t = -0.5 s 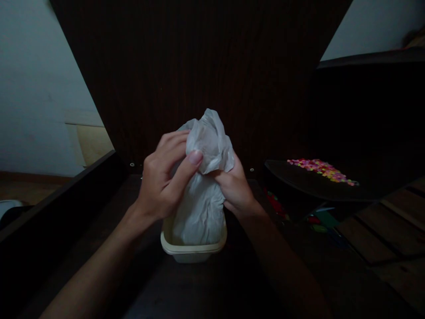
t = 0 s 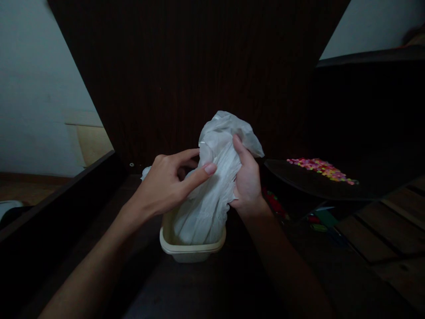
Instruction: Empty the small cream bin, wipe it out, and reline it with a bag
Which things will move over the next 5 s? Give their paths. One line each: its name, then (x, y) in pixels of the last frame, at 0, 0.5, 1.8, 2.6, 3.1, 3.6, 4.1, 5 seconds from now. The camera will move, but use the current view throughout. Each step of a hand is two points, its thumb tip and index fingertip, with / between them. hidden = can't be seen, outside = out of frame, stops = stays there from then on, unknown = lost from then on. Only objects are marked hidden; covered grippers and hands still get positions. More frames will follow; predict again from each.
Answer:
white plastic trash bag: (211, 182) (204, 181) (213, 169) (216, 175) (226, 178) (231, 175) (238, 178) (226, 190)
left hand: (216, 168)/(209, 160) (185, 139)/(176, 140) (197, 152)/(192, 128) (208, 168)/(195, 163) (213, 191)/(220, 152) (229, 205)/(229, 187) (230, 199)/(216, 208) (237, 201)/(220, 208)
right hand: (233, 133)/(203, 139) (204, 150)/(198, 145) (217, 152)/(208, 157) (214, 158)/(213, 159) (226, 146)/(223, 162) unknown

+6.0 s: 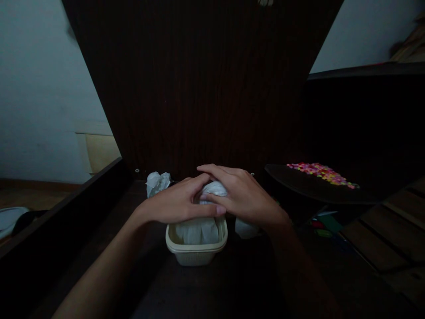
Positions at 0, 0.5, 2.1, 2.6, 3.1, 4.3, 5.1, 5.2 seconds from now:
white plastic trash bag: (201, 226) (203, 222) (221, 241) (217, 238) (209, 233) (201, 216) (202, 220) (201, 221)
left hand: (226, 208)/(219, 196) (212, 196)/(220, 191) (223, 238)/(225, 233) (217, 247)/(227, 246) (206, 281)/(220, 282) (195, 198)/(211, 184) (212, 205)/(216, 196) (208, 204)/(215, 195)
right hand: (208, 192)/(196, 171) (208, 188)/(206, 179) unknown

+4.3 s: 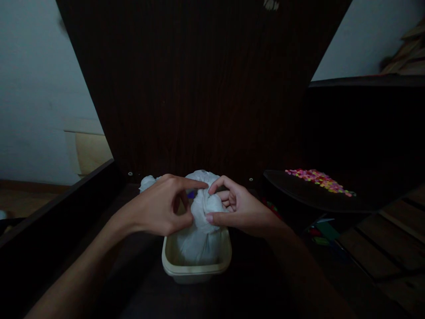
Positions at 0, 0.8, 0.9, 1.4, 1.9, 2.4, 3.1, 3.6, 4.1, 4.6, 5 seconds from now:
left hand: (194, 209)/(211, 193) (212, 217)/(217, 207) (208, 216)/(216, 206) (205, 204)/(203, 207) (204, 206)/(200, 208) (204, 203)/(204, 197) (206, 207)/(206, 188) (208, 210)/(202, 194) (209, 214)/(211, 202) (203, 203)/(210, 200) (209, 201)/(207, 191)
right hand: (206, 223)/(211, 195) (214, 214)/(213, 198) (213, 216)/(210, 200) (211, 217)/(212, 202) (212, 219)/(212, 206) (216, 212)/(211, 206) (219, 208)/(213, 197) (218, 204)/(214, 197) (219, 202)/(210, 198) (220, 204)/(212, 200) (219, 203)/(213, 195)

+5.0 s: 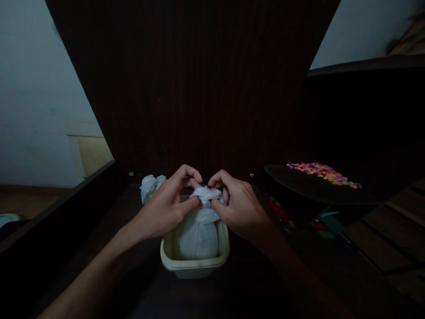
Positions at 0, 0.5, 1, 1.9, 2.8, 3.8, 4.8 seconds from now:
left hand: (205, 196)/(203, 186) (209, 205)/(200, 185) (206, 198)/(202, 184) (208, 193)/(205, 190) (208, 216)/(212, 214) (207, 209)/(206, 190) (191, 201)/(193, 188)
right hand: (217, 198)/(210, 190) (215, 200)/(209, 198) (217, 200)/(215, 201) (212, 195)/(209, 197) (208, 199)/(209, 191) (215, 206)/(208, 198) (220, 192)/(206, 180)

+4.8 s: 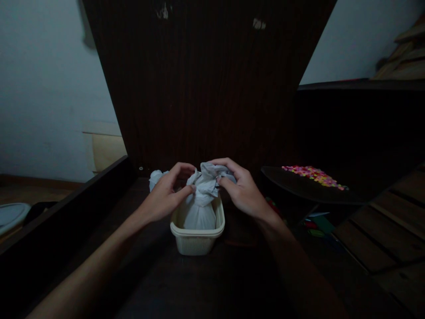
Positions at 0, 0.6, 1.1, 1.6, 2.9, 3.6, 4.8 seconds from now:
left hand: (196, 186)/(197, 176) (204, 189)/(205, 196) (207, 191)/(213, 182) (207, 202)/(203, 199) (205, 201)/(208, 196) (203, 197)/(203, 180) (195, 207)/(194, 182)
right hand: (219, 179)/(208, 169) (207, 190)/(207, 179) (215, 174)/(209, 173) (225, 162)/(220, 165) (230, 168)/(230, 165) (238, 162)/(236, 158) (209, 178)/(210, 178)

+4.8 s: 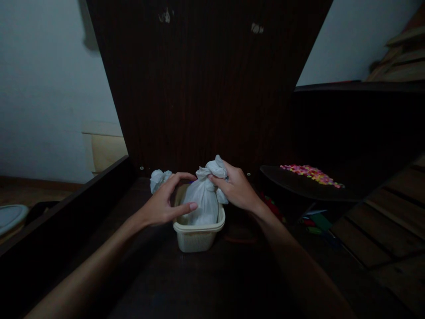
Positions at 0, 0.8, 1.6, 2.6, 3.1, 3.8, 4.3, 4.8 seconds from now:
white plastic trash bag: hidden (237, 158) (229, 180) (222, 180) (226, 176) stops
small cream bin: (199, 224) (198, 216) (199, 216) (199, 218) (203, 238) (208, 240) (199, 219) (197, 202)
purple cloth: hidden (197, 180) (197, 180) (197, 180) (197, 180) (193, 180) (200, 170) (219, 159)
left hand: (197, 203)/(195, 180) (181, 213)/(185, 182) (187, 248)/(181, 189) (192, 251)/(187, 195) (187, 262)/(189, 203) (191, 265)/(186, 203) (188, 240)/(181, 191) (188, 221)/(182, 182)
right hand: (210, 176)/(211, 176) (250, 137)/(253, 133) (239, 165)/(241, 161) (229, 172)/(226, 168) (200, 194)/(198, 191) (196, 191)/(198, 190) (204, 162)/(204, 167) (223, 156)/(222, 158)

